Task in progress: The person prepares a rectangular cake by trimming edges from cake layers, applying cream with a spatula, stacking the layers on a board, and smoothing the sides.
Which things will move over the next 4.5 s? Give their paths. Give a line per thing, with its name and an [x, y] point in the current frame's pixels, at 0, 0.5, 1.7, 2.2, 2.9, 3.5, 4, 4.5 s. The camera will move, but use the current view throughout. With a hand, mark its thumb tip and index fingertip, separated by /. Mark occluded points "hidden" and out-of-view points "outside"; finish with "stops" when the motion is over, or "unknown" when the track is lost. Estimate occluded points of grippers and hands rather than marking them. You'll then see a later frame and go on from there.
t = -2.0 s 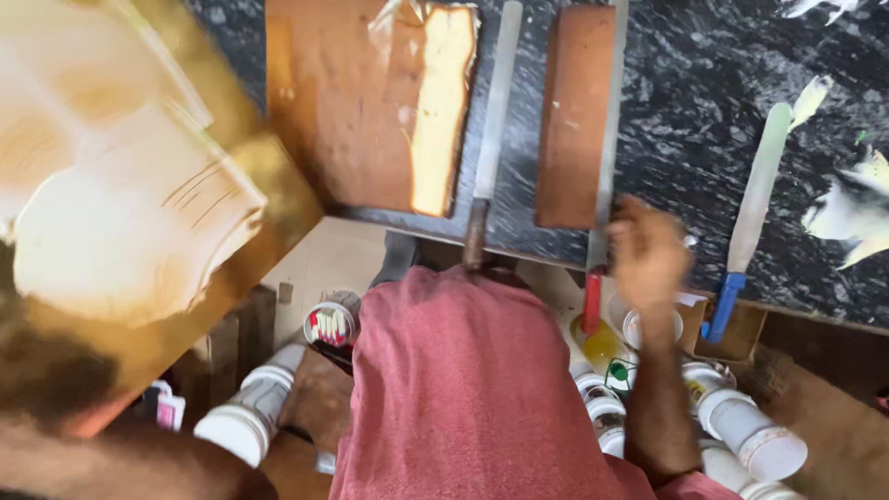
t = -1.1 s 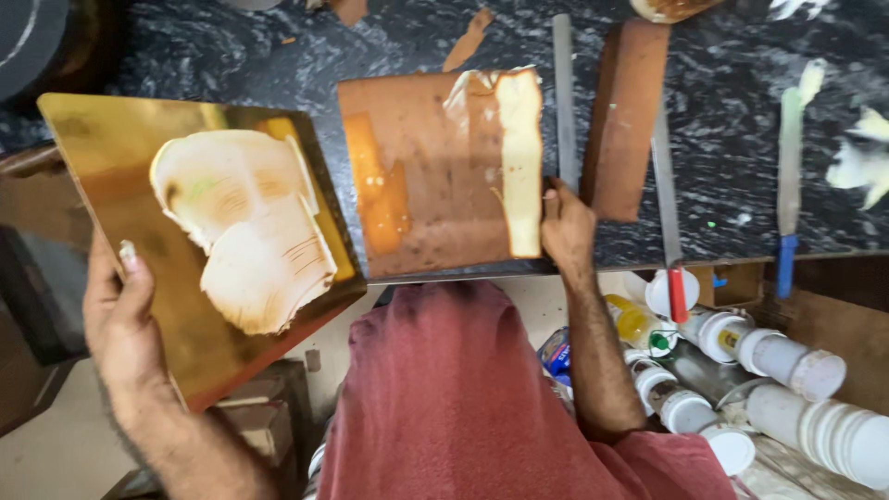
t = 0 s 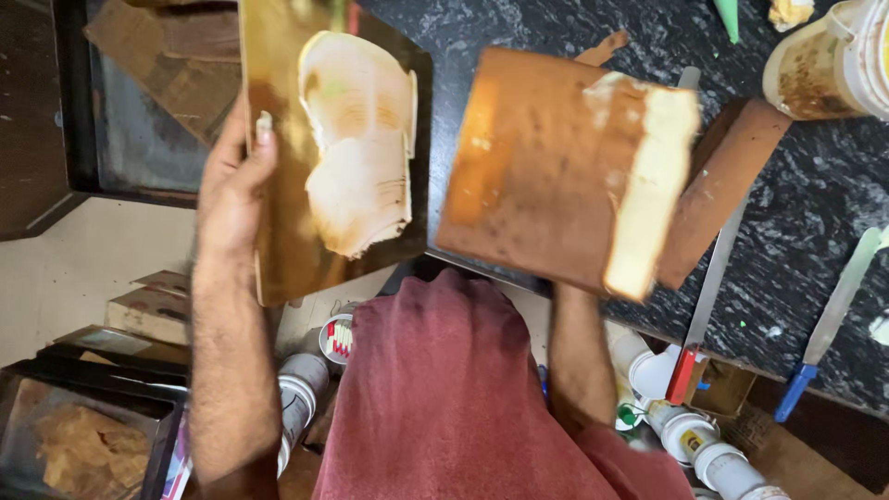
gold cake board: [333, 146] [443, 146] [397, 112] hidden hidden [383, 133] [342, 61] [355, 71]
square sponge cake: [563, 174] [608, 179] [497, 151] [479, 156] [483, 152] [516, 143] [496, 130] [495, 149]
left hand: [281, 139]/[267, 79] [398, 136]/[386, 83] [441, 198]/[384, 145] [403, 167]/[357, 134] [416, 133]/[377, 120] [431, 209]/[389, 161] [426, 144]/[384, 87] [409, 137]/[385, 96]
right hand: [603, 164]/[547, 159] [677, 178]/[627, 154] [586, 170]/[616, 119] [579, 187]/[616, 148] [599, 171]/[627, 144] [565, 199]/[619, 146] [587, 97]/[626, 54] [411, 91]/[437, 39]

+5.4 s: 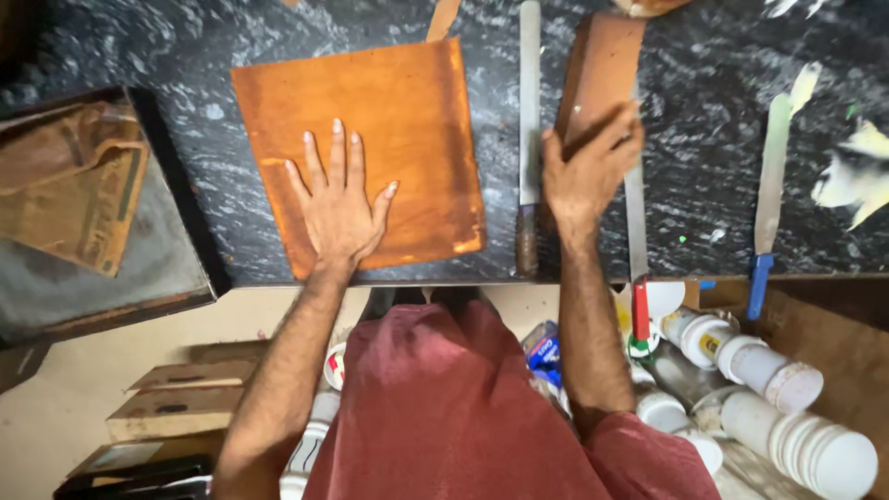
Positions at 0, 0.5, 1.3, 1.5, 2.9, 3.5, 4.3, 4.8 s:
long brown cake strip: [600, 97] [589, 153] [371, 219] [254, 210] [280, 291] outside outside [709, 221]
greasy brown newspaper sheet: [69, 181] [69, 181] outside outside [306, 284] outside outside [706, 221]
left hand: [394, 187]/[352, 136] [432, 242]/[392, 186] outside outside [210, 358]/[221, 312] [885, 441]/[875, 370] outside [853, 236]/[852, 231]
right hand: [547, 137]/[634, 106] [590, 166]/[640, 131] [356, 248]/[376, 196] [237, 255]/[256, 182] [327, 312]/[321, 274] [830, 477]/outside outside [702, 189]/[692, 160]

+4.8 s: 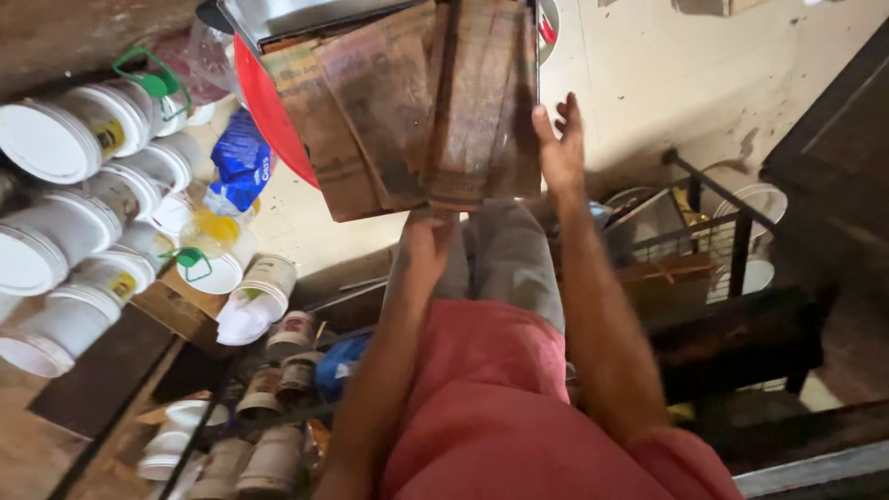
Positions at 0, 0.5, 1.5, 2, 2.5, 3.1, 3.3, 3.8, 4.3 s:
long knife with dark handle: [672, 30] [672, 30] [672, 30] [672, 30] [672, 30] [672, 30] [739, 22] outside outside
left hand: [433, 210]/[434, 207] [425, 183]/[406, 159] unknown
right hand: [527, 114]/[553, 98] outside unknown

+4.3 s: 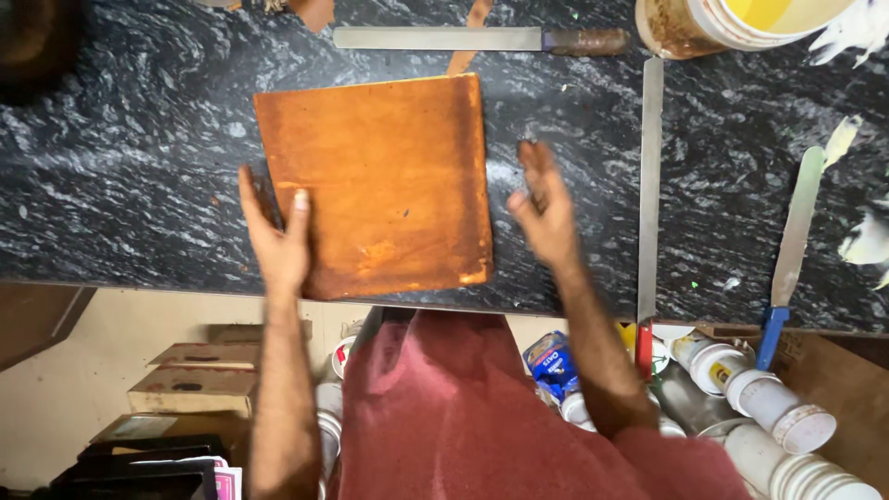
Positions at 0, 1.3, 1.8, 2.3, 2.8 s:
long knife with red handle: [649, 215] [623, 303] [556, 337] [563, 322] [547, 327]
left hand: [304, 197]/[245, 169] [372, 229]/[319, 184] unknown
right hand: [515, 189]/[544, 136] [579, 386]/[606, 351] [527, 389]/[520, 364] [510, 352]/[498, 355] [507, 394]/[498, 396]

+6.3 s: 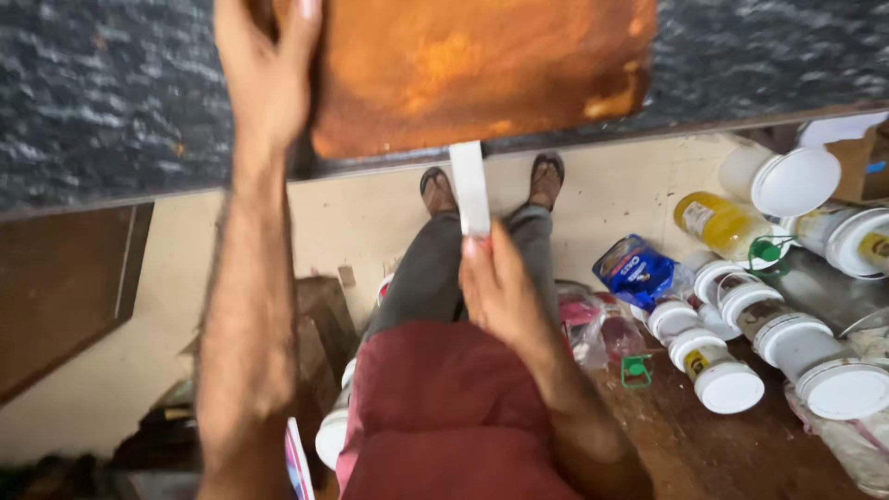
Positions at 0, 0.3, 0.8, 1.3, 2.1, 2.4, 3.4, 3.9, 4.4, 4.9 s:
long knife with red handle: [468, 174] [439, 163] [403, 167] [373, 150] [325, 158] [252, 14] hidden hidden hidden hidden
left hand: outside [323, 30]/outside [324, 4]/outside outside outside outside outside outside outside outside
right hand: [471, 234]/[459, 236] [438, 204]/[438, 218] [409, 236]/[403, 225] [379, 181]/[381, 191] [366, 213]/[360, 212] [372, 223]/[373, 239] outside outside outside outside

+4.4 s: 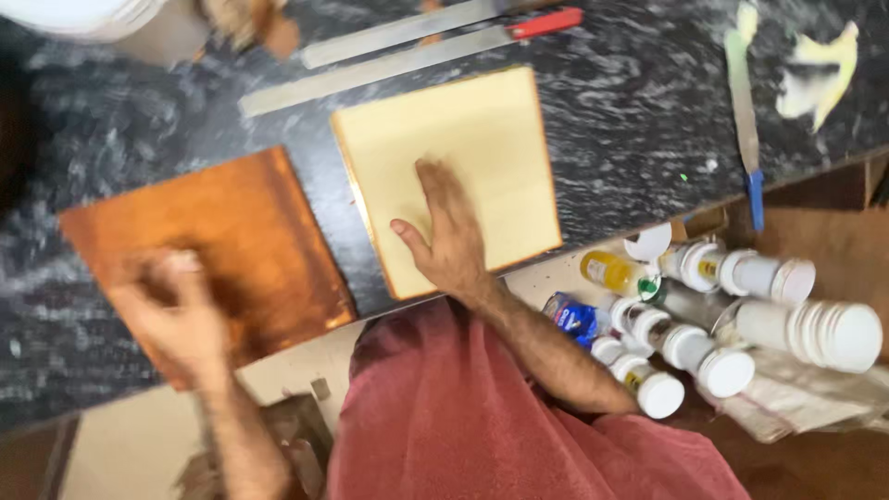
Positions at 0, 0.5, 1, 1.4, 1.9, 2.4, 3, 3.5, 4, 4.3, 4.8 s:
gold cake board: hidden [558, 139] [558, 139] [558, 139] [558, 139] [558, 139] [558, 139] [558, 139] [558, 139] [561, 170] [594, 167]
square sponge cake: [451, 181] [451, 181] [451, 181] [451, 181] [451, 181] [451, 181] [451, 181] [451, 181] [451, 181] [440, 126] [476, 134]
brown-crusted thin cake layer: [215, 264] [214, 228] stops
spatula with blue handle: [746, 132] [649, 153] [691, 99] [679, 22] [670, 178] outside [686, 162] [693, 165] [685, 139] [717, 158] [620, 180]
left hand: [181, 254]/[152, 252] [349, 199]/[283, 198] [453, 161]/[386, 127] [453, 156]/[393, 126] [440, 174]/[374, 144] [445, 175]/[377, 146] [477, 160]/[407, 133] [487, 158]/[422, 129] [469, 161]/[408, 133] [360, 165]/[299, 156] [378, 173]/[340, 163]
right hand: [376, 238]/[381, 196] [689, 204]/[730, 178] [742, 121]/[762, 96] [752, 14]/outside [734, 208]/[753, 178] outside [733, 194]/[754, 161] [746, 187]/[730, 157] [747, 175]/[757, 141] [765, 165]/[787, 144] [676, 199]/[663, 200]

